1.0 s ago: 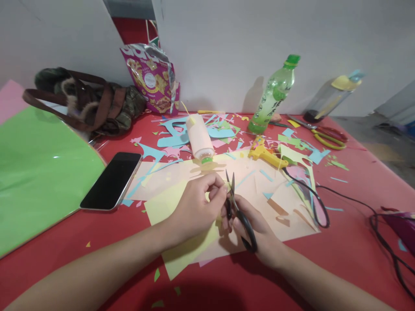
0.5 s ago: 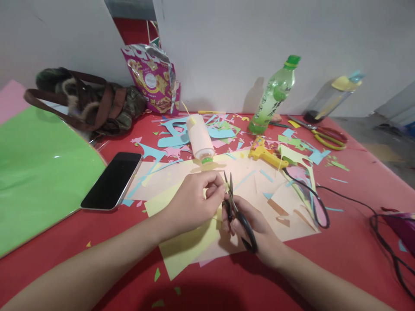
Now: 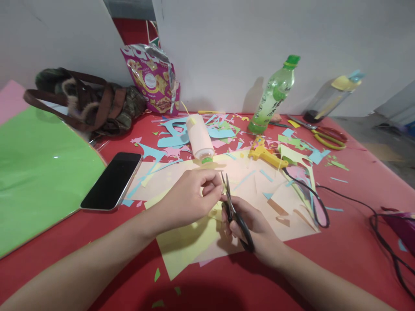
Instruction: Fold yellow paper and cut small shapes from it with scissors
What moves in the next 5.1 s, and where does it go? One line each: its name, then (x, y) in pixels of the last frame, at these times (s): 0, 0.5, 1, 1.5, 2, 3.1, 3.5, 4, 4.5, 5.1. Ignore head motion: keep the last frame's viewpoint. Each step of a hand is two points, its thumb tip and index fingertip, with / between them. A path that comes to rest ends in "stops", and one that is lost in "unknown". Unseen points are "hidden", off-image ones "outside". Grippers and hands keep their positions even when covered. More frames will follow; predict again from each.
black-handled scissors: (232, 212) (230, 211) (246, 205) (243, 208) (246, 204) (234, 211) (231, 210) (233, 210) (235, 210) (237, 211)
small yellow paper piece: (223, 188) (218, 187) (224, 210) (225, 209) (229, 206) (224, 182) (225, 182) (225, 184) (224, 186) (226, 187)
left hand: (220, 188)/(218, 199) (214, 188)/(209, 197) (215, 207)/(210, 213) (220, 213)/(213, 222) (223, 205)/(220, 214) (222, 181)/(219, 192) (222, 183)/(221, 194) (222, 185)/(220, 196) (224, 187)/(221, 200) (225, 188)/(223, 201)
right hand: (230, 221)/(219, 202) (221, 220)/(218, 201) (227, 214)/(233, 195) (225, 214)/(232, 202) (228, 208)/(235, 197) (228, 220)/(229, 202) (230, 223)/(226, 199) (234, 219)/(225, 199) (239, 218)/(228, 206) (244, 220)/(231, 212)

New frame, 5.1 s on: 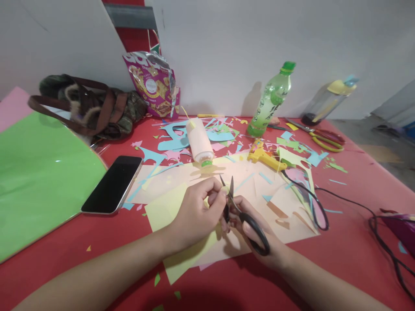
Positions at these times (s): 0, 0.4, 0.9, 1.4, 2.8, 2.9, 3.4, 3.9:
small yellow paper piece: (226, 190) (225, 190) (225, 190) (223, 188) (215, 191) (217, 195) (226, 217) (226, 219)
left hand: (225, 191)/(223, 204) (223, 191)/(222, 204) (224, 190)/(221, 203) (220, 189)/(216, 200) (210, 193)/(203, 201) (212, 198)/(205, 205) (221, 219)/(211, 224) (223, 218)/(218, 226)
right hand: (243, 222)/(230, 215) (243, 221)/(230, 212) (239, 222)/(229, 212) (237, 219)/(229, 212) (225, 218)/(227, 204) (232, 215)/(231, 198) (226, 215)/(236, 199) (225, 217)/(234, 200)

